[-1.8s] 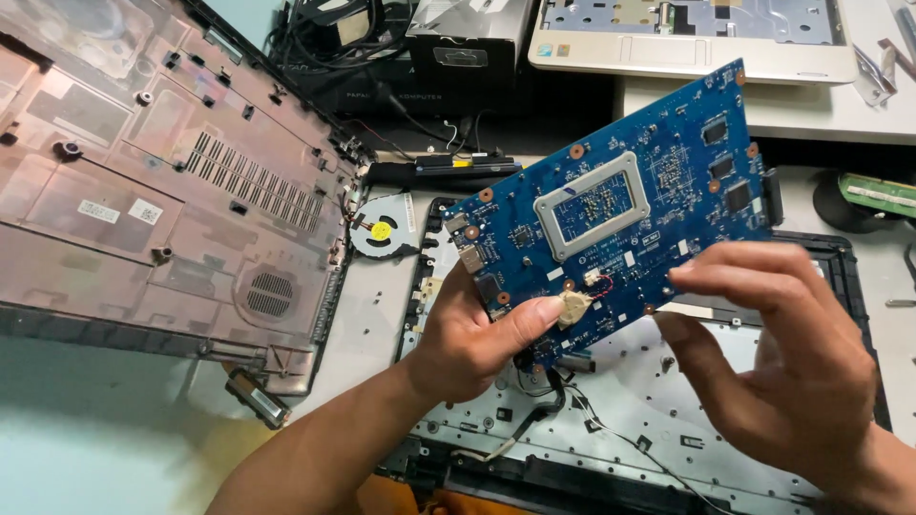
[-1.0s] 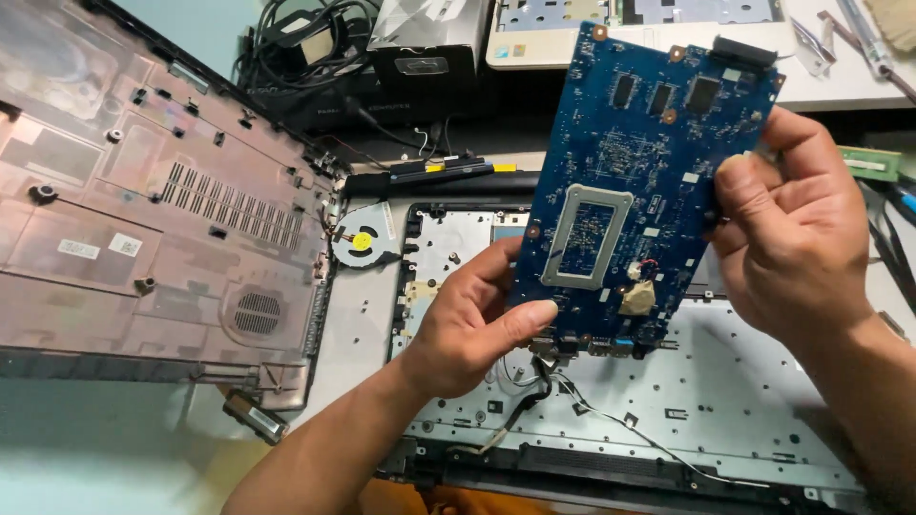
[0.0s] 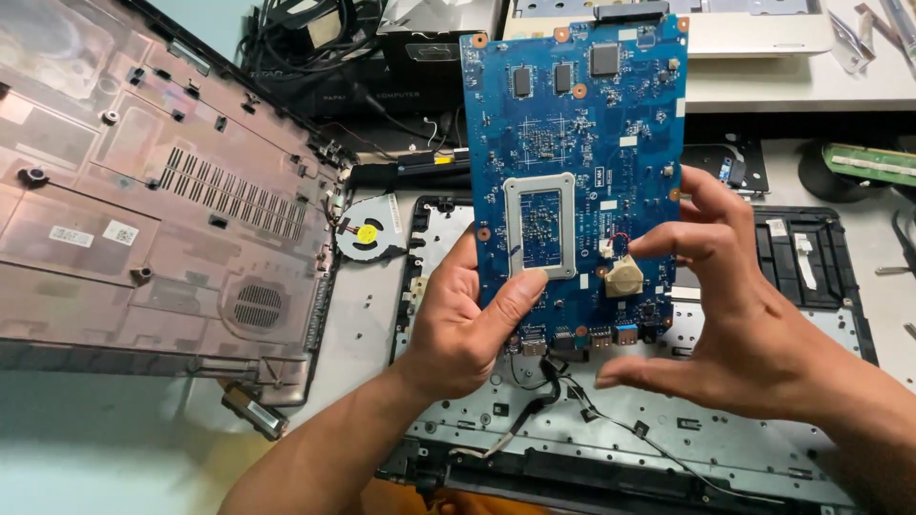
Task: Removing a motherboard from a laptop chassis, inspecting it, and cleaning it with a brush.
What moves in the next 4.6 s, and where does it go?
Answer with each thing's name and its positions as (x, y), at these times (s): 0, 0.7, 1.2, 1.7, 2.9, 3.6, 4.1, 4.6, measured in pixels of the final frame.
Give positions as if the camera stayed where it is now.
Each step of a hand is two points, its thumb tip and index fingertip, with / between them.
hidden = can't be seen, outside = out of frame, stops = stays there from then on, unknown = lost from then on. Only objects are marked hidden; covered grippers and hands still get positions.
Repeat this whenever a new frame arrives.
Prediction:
blue laptop motherboard: (575, 186) (580, 185) (583, 187) (592, 193) (628, 229) (645, 187) (592, 179) (562, 203)
left hand: (535, 284)/(548, 229) (541, 291)/(554, 240) (543, 295)/(557, 243) (551, 303)/(561, 241) (548, 315)/(577, 267) (532, 300)/(542, 256) (434, 225)/(476, 206) (406, 213)/(467, 186)
right hand: (607, 386)/(638, 249) (607, 365)/(619, 253) (606, 363)/(620, 254) (628, 359)/(627, 256) (681, 257)/(657, 227) (723, 202)/(700, 195) (766, 170)/(730, 183) (660, 236)/(658, 218)

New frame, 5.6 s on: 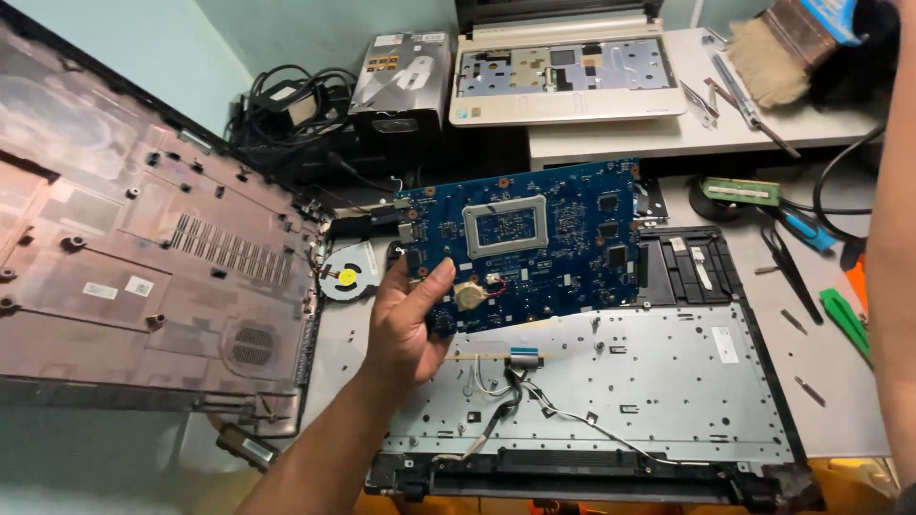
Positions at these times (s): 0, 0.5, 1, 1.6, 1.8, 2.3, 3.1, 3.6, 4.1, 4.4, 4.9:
blue laptop motherboard: (522, 243) (522, 248) (529, 264) (494, 242) (502, 239) (492, 236) (494, 222) (489, 219) (451, 195) (441, 190) (428, 288)
wide paintbrush with blue handle: hidden hidden (715, 122) (659, 171) (698, 139) (670, 164) (714, 125) (710, 130) (637, 173) (674, 147) (808, 162)
left hand: (442, 266)/(444, 247) (453, 281)/(451, 259) (458, 318)/(449, 257) (377, 256)/(429, 232) (386, 256)/(437, 230) (377, 252)/(429, 226) (376, 245)/(426, 211) (373, 243)/(421, 208) (365, 237)/(420, 199) (349, 238)/(398, 196) (285, 350)/(337, 304)

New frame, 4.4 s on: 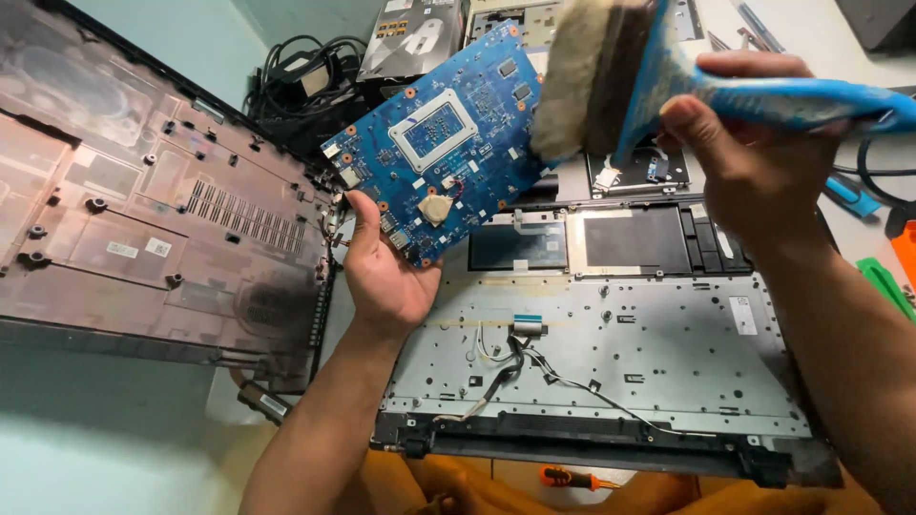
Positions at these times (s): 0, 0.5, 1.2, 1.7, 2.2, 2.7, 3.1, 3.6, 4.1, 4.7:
blue laptop motherboard: (444, 146) (427, 237) outside outside outside outside outside outside outside outside
wide paintbrush with blue handle: (673, 86) (810, 90) outside outside outside outside outside outside outside outside
left hand: (355, 193)/(403, 153) (294, 292)/(341, 251) outside outside outside outside outside outside outside outside
right hand: (665, 118)/(700, 68) (866, 103)/(899, 57) outside outside outside outside outside outside outside outside

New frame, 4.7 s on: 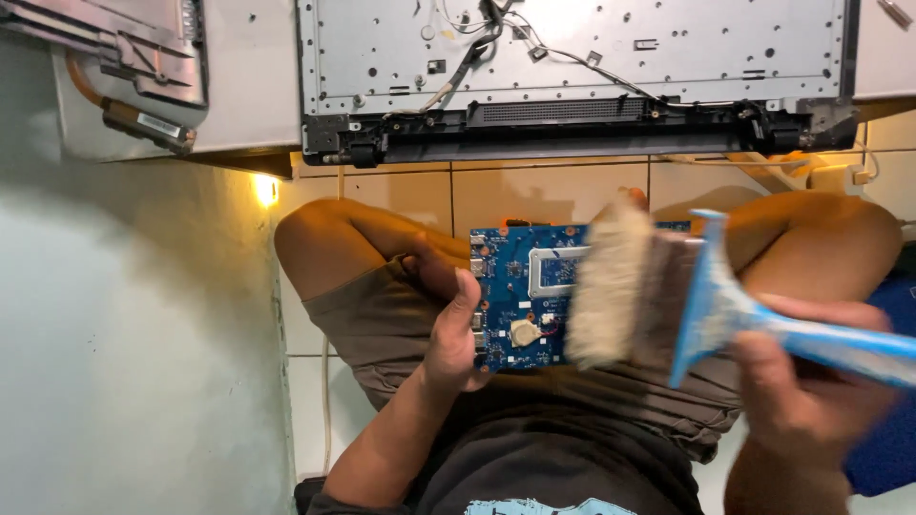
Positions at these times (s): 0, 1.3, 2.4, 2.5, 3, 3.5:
blue laptop motherboard: (580, 296) (529, 298) (605, 312) (602, 308) (575, 279) (593, 293)
wide paintbrush with blue handle: (719, 308) (738, 329) (755, 284) (755, 279) (833, 338) (623, 328)
left hand: (464, 273)/(528, 258) (415, 300)/(464, 272) (462, 304)/(494, 263) (437, 294)/(509, 278) (478, 279)/(521, 257) (467, 286)/(556, 267)
right hand: (755, 327)/(782, 307) (778, 353)/(823, 329) (721, 279)/(690, 278) (715, 277)/(685, 275) (799, 328)/(787, 286) (602, 343)/(616, 286)

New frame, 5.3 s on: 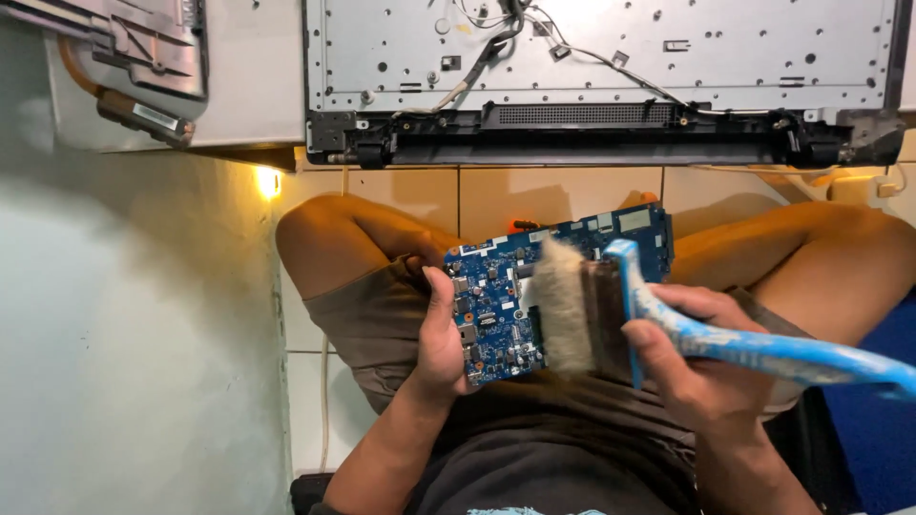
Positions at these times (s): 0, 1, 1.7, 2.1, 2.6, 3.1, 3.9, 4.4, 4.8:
blue laptop motherboard: (561, 293) (557, 300) (555, 302) (554, 305) (551, 310) (565, 346) (562, 286) (538, 280) (528, 283)
wide paintbrush with blue handle: (655, 322) (783, 295) (735, 309) (784, 299) (801, 268) (705, 298) (679, 309) stops
left hand: (434, 268)/(511, 249) (440, 270)/(505, 253) (439, 270)/(505, 255) (437, 274)/(499, 256) (424, 266)/(493, 253) (434, 272)/(492, 273) (410, 317)/(473, 299) (397, 284)/(453, 269) (397, 281)/(446, 259)
right hand: (644, 333)/(665, 291) (775, 299)/(794, 278) (742, 309)/(747, 306) (782, 305)/(794, 283) (810, 291)/(815, 255) (654, 334)/(657, 293) (646, 298)/(637, 303) (651, 299)/(647, 307) (643, 304)/(637, 317)

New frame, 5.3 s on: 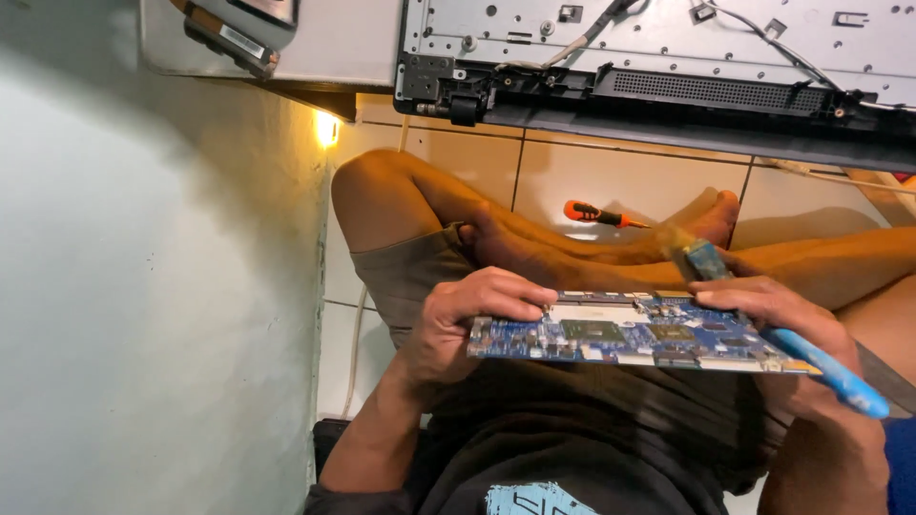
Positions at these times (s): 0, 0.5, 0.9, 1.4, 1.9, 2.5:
blue laptop motherboard: (630, 332) (604, 290) (601, 286) (615, 292) (619, 292) (610, 279)
wide paintbrush with blue handle: (759, 318) (800, 352) (875, 354) (742, 348) (717, 357) (757, 309)
left hand: (521, 336)/(534, 313) (527, 311)/(534, 290) (544, 305)/(554, 298) (563, 319)/(580, 313) (565, 312)/(570, 316) (556, 300)/(569, 296)
right hand: (722, 338)/(716, 304) (724, 323)/(708, 304) (861, 355)/(814, 314) (752, 332)/(755, 356) (744, 369)/(723, 369) (719, 321)/(758, 280)

